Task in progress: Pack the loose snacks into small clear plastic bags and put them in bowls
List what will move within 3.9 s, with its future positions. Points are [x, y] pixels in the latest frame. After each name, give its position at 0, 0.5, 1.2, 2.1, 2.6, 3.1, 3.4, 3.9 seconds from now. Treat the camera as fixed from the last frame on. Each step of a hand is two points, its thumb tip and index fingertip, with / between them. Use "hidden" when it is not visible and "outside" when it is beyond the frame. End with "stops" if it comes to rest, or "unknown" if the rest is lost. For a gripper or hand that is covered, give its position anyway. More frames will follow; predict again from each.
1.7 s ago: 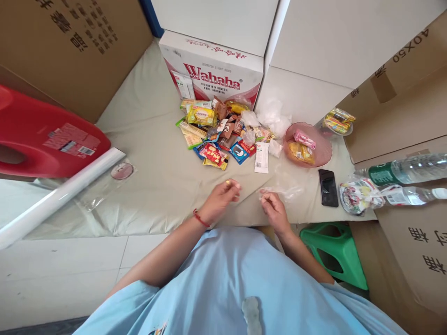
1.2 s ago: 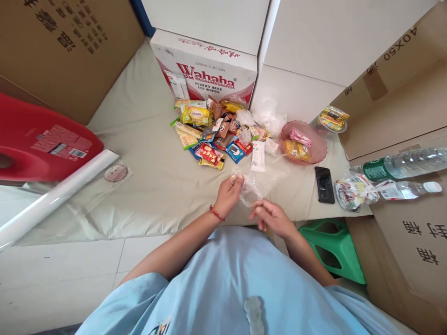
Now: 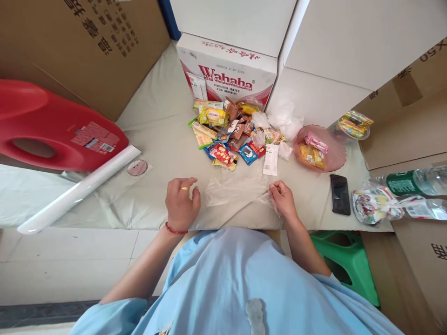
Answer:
clear plastic wrap sheet: [239, 194] [244, 195] [231, 202] [237, 199] [235, 201] [238, 209] [236, 209] hidden
green-edged wafer snack packet: [203, 134] [203, 134] [203, 134] [194, 131] [182, 136] [236, 191] stops
left hand: [200, 188]/[200, 183] [220, 181]/[222, 182] [218, 190]/[220, 183] [219, 202]/[218, 184] stops

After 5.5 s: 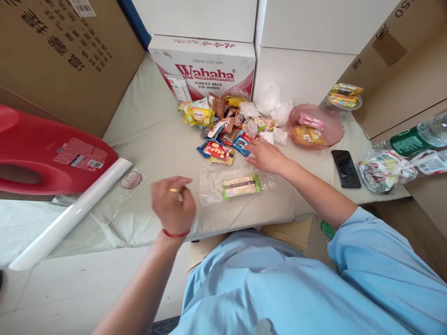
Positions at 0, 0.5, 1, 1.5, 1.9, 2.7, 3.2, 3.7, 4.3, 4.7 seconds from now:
clear plastic wrap sheet: [236, 188] [228, 184] [235, 189] [238, 180] [244, 182] [232, 185] [297, 135] [304, 134] [314, 133] [323, 131]
green-edged wafer snack packet: [242, 187] [231, 184] [240, 188] [238, 180] [240, 182] [232, 185] [297, 135] [304, 134] [314, 133] [323, 131]
clear plastic wrap sheet: [280, 137] [280, 137] [280, 137] [280, 137] [280, 137] [280, 137] [280, 137] [280, 137] [280, 137] [274, 145]
left hand: [187, 185]/[196, 179] [234, 197]/[243, 187] [201, 181]/[201, 179] [242, 192]/[243, 187] [241, 200]/[245, 186] [199, 204]/[207, 201] [204, 205]/[209, 203] [204, 205]/[209, 203] [204, 205]/[210, 203] [201, 207]/[206, 203]
right hand: [247, 160]/[244, 151] [246, 185]/[237, 184] [245, 199]/[238, 196] [252, 189]/[242, 192] [265, 176]/[264, 175] [241, 194]/[230, 182] [309, 134]/[303, 125] unknown

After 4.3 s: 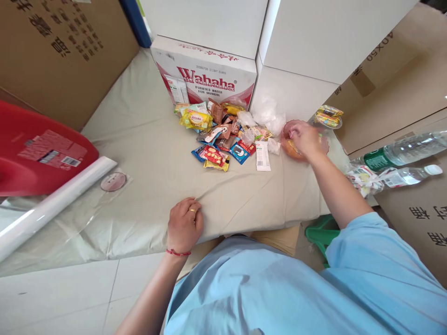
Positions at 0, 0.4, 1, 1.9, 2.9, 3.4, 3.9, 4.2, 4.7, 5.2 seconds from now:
clear plastic wrap sheet: [274, 147] [269, 155] [254, 194] [235, 208] [250, 206] [244, 200] [244, 204] [248, 197] [242, 203] [223, 182]
left hand: [196, 211]/[203, 209] [195, 214]/[200, 210] [236, 202]/[231, 202] [230, 201]/[227, 211] [240, 201]/[240, 202] [227, 197]/[228, 197] [222, 202]/[226, 202] [224, 198]/[223, 199] [222, 207]/[217, 202] [209, 194]/[199, 196]
right hand: [296, 133]/[293, 133] [267, 157]/[267, 160] [257, 193]/[258, 193] [241, 208]/[241, 202] [256, 192]/[257, 194] [262, 192]/[259, 191] [266, 189]/[267, 190] [272, 183]/[274, 181] [267, 182]/[267, 180] [268, 175]/[266, 176]

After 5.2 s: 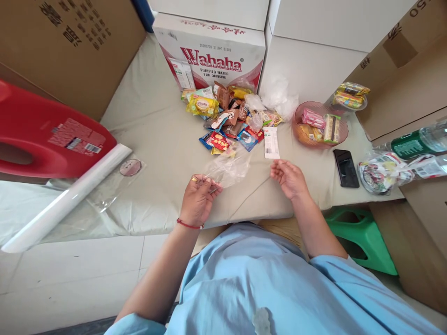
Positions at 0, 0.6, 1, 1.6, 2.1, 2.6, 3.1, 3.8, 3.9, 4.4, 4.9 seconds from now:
clear plastic wrap sheet: [229, 167] [233, 177] [230, 174] [239, 176] [248, 175] [249, 177] [249, 176] [243, 185] [240, 185] [249, 186] [243, 181]
left hand: [216, 179]/[206, 181] [211, 182]/[203, 183] [194, 175]/[197, 179] [234, 180]/[227, 185] [232, 179]/[230, 183] [244, 177]/[244, 180] [251, 190]/[250, 191] [236, 187]/[231, 187] [232, 185]/[226, 186] [242, 188]/[235, 189] unknown
right hand: [277, 161]/[275, 162] [254, 169]/[258, 169] [259, 174]/[265, 174] [244, 198]/[244, 201] [249, 199]/[248, 202] [253, 202]/[248, 201] [249, 188]/[251, 188] [258, 187]/[258, 189] [263, 186]/[262, 189] [257, 185]/[259, 187] [286, 180]/[287, 183]

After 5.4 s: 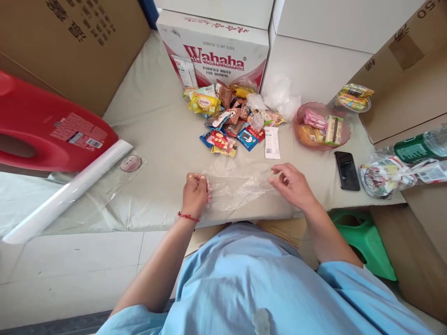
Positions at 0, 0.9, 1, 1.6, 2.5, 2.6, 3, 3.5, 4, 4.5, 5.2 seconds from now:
clear plastic wrap sheet: [239, 188] [238, 193] [237, 192] [258, 192] [247, 194] [247, 193] [248, 195] [245, 193] [239, 194] [238, 196] [236, 198]
red and yellow snack packets: [221, 142] [221, 142] [221, 142] [221, 142] [226, 147] [233, 147] [246, 144] [241, 151] [247, 179] [230, 182] [230, 185]
left hand: [206, 175]/[201, 179] [232, 237]/[241, 227] [234, 237]/[242, 225] [244, 202]/[245, 186] [224, 200]/[225, 184] [223, 200]/[225, 184] [221, 206]/[222, 190] [225, 198]/[233, 186] [221, 182]/[222, 167] [214, 187]/[217, 171] [214, 187]/[216, 171]
right hand: [274, 176]/[274, 170] [279, 164]/[276, 165] [278, 162]/[275, 163] [271, 143]/[267, 145] [227, 158]/[225, 142] [233, 158]/[233, 143] [241, 152]/[244, 141] [244, 159]/[248, 152] [255, 183]/[248, 174] [239, 187]/[234, 176] [235, 191]/[231, 180]

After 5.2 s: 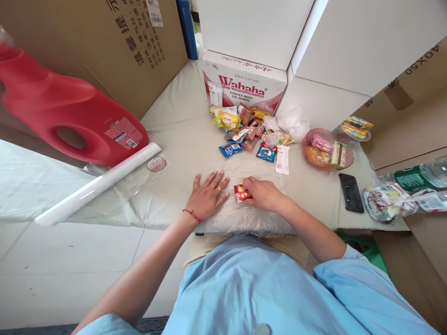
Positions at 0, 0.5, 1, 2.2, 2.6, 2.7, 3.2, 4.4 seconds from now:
clear plastic wrap sheet: [246, 207] [244, 207] [247, 197] [246, 187] [236, 182] [235, 184] [237, 192] [249, 189]
left hand: [228, 194]/[229, 179] [227, 193]/[230, 179] [214, 233]/[225, 224] [240, 196]/[248, 188] [239, 197]/[245, 193] [236, 198]/[244, 199] [206, 168]/[212, 169] [242, 204]/[248, 190]
right hand: [247, 199]/[244, 188] [246, 196]/[237, 184] [273, 232]/[269, 223] [244, 168]/[244, 164] [245, 187]/[243, 186] [244, 197]/[237, 193] [242, 201]/[230, 200] [266, 186]/[264, 186]

